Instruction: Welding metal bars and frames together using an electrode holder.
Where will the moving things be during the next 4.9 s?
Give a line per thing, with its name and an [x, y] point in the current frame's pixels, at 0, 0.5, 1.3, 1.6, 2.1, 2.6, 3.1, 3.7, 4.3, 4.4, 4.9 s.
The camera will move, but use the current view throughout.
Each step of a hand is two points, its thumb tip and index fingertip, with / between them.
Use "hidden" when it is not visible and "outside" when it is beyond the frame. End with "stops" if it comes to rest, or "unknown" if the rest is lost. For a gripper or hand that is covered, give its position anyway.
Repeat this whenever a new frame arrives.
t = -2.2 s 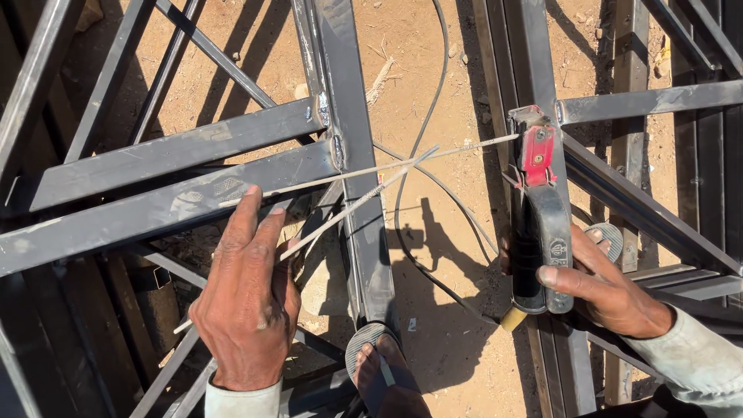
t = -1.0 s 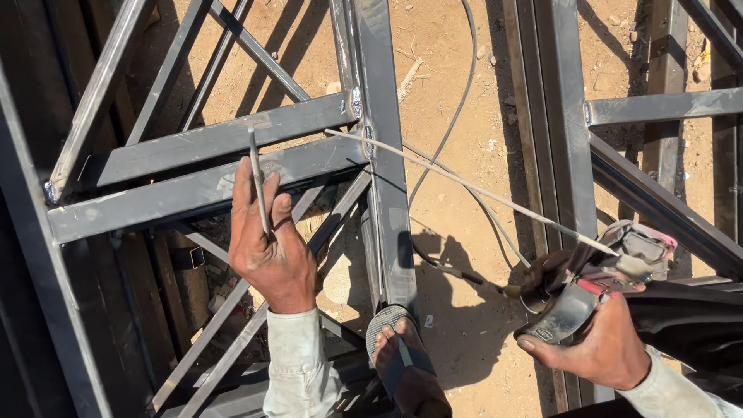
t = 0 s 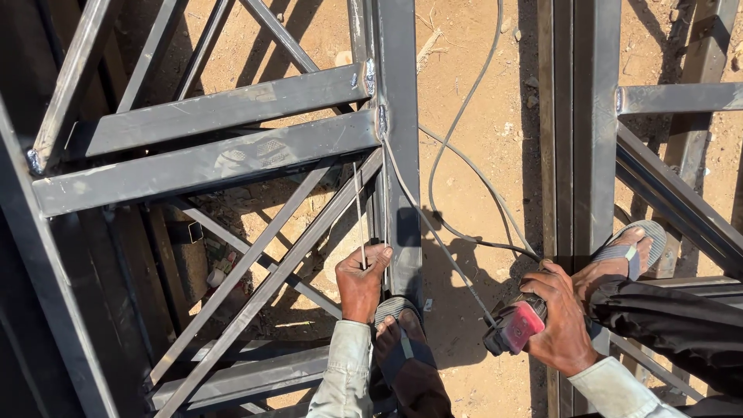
red and black electrode holder: [518, 324] [518, 328] [518, 327] [518, 327] [519, 327] [520, 326] [521, 324] [521, 324] [616, 323] [650, 316] [581, 295]
single welding electrode: [434, 232] [434, 238] [435, 236] [434, 237] [436, 238] [436, 238] [438, 239] [438, 237] [529, 194] [550, 172] [508, 109]
bunch of spare welding rods: [360, 221] [361, 222] [362, 220] [362, 221] [363, 220] [364, 219] [365, 218] [365, 219] [353, 230] [336, 215] [203, 247]
left hand: [390, 252]/[387, 249] [390, 251]/[388, 249] [390, 251]/[388, 249] [390, 251]/[388, 249] [391, 251]/[388, 249] [391, 250]/[390, 248] [392, 249]/[391, 249] [392, 250]/[391, 248] [371, 257]/[369, 254] [354, 249]/[352, 243] [228, 286]/[230, 276]
right hand: [503, 319]/[526, 284] [506, 322]/[528, 288] [504, 325]/[528, 288] [505, 327]/[529, 288] [504, 329]/[530, 288] [502, 330]/[529, 286] [505, 328]/[531, 285] [505, 327]/[530, 285] [598, 302]/[555, 307] [604, 302]/[558, 320] [532, 337]/[558, 287]

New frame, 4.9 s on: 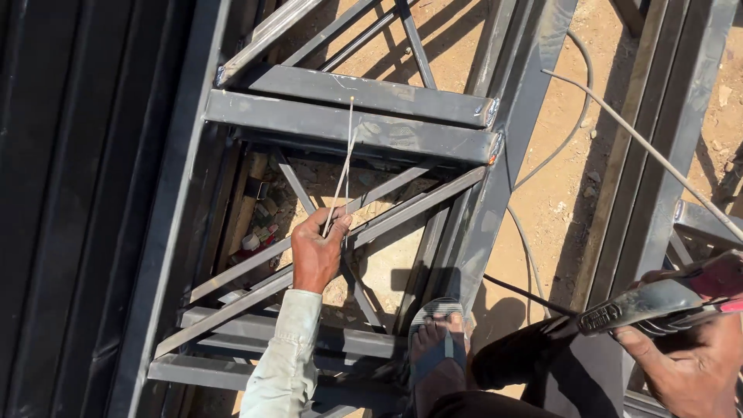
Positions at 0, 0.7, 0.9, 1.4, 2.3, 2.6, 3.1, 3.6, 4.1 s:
red and black electrode holder: [668, 304] outside outside outside outside hidden hidden hidden hidden
single welding electrode: [650, 149] [660, 245] outside outside outside hidden hidden hidden hidden
bunch of spare welding rods: [342, 180] [347, 417] outside outside [401, 291] [408, 288] [477, 298] [546, 308] [666, 329]
left hand: [349, 218]/[348, 212] outside outside outside [425, 348]/[421, 349] [444, 351]/[433, 350] unknown
right hand: [614, 330]/[644, 299] outside outside outside outside unknown

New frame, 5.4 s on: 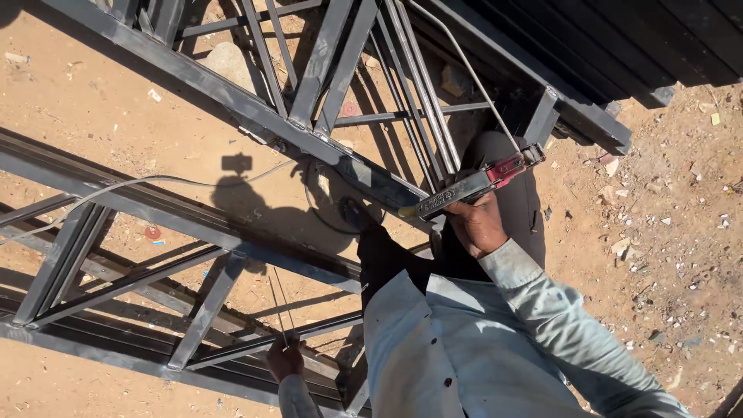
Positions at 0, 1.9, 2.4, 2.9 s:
red and black electrode holder: [478, 183] outside outside outside
single welding electrode: [474, 75] outside outside outside
bunch of spare welding rods: [281, 308] hidden hidden [346, 133]
right hand: [444, 199]/[451, 182] [398, 16]/[393, 4] outside outside

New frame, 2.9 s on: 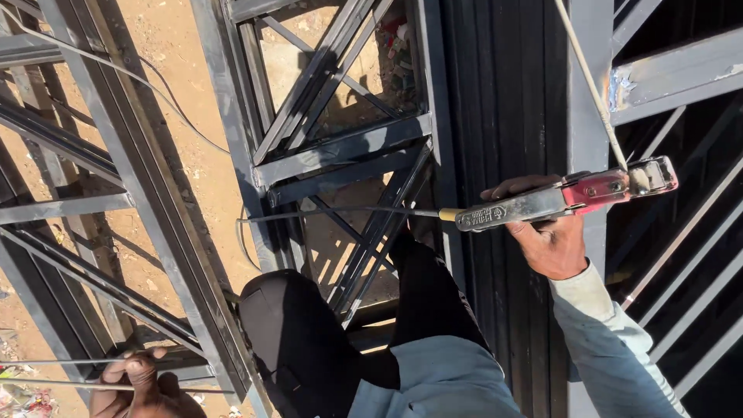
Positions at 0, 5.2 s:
red and black electrode holder: [563, 197] [455, 249]
right hand: [499, 219]/[503, 194] [451, 269]/[467, 246]

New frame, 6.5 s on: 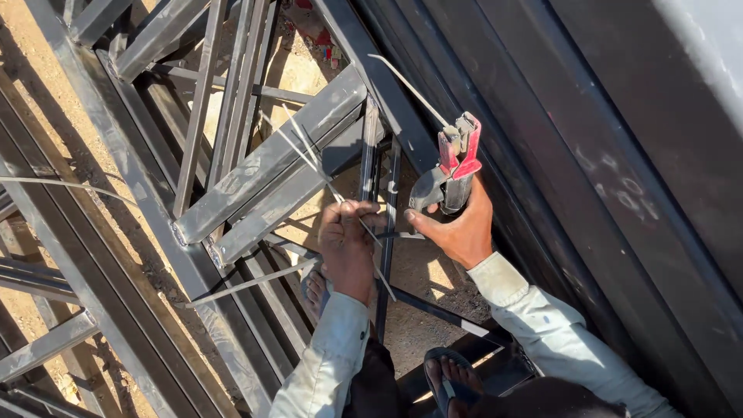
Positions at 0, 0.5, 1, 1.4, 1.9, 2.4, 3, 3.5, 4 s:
red and black electrode holder: [454, 166] [446, 153] [431, 157] [431, 144] [439, 139] [444, 147] [438, 131] stops
single welding electrode: [412, 89] [403, 72] [377, 87] [383, 72] [393, 73] [398, 83] [393, 66] stops
bunch of spare welding rods: [329, 183] [352, 158] [337, 168] [344, 163] [350, 161] [343, 160] stops
left hand: [347, 202]/[363, 208] [374, 193]/[388, 195] [359, 205]/[375, 208] [366, 197]/[382, 197] [370, 195]/[384, 198] [365, 199]/[379, 202] [361, 190]/[375, 194] stops
right hand: [410, 215]/[440, 170] [399, 194]/[431, 148] [389, 201]/[423, 157] [392, 185]/[426, 141] [399, 183]/[434, 134] [401, 192]/[432, 146] [393, 177]/[420, 142] [397, 178]/[424, 137] [395, 183]/[423, 139]

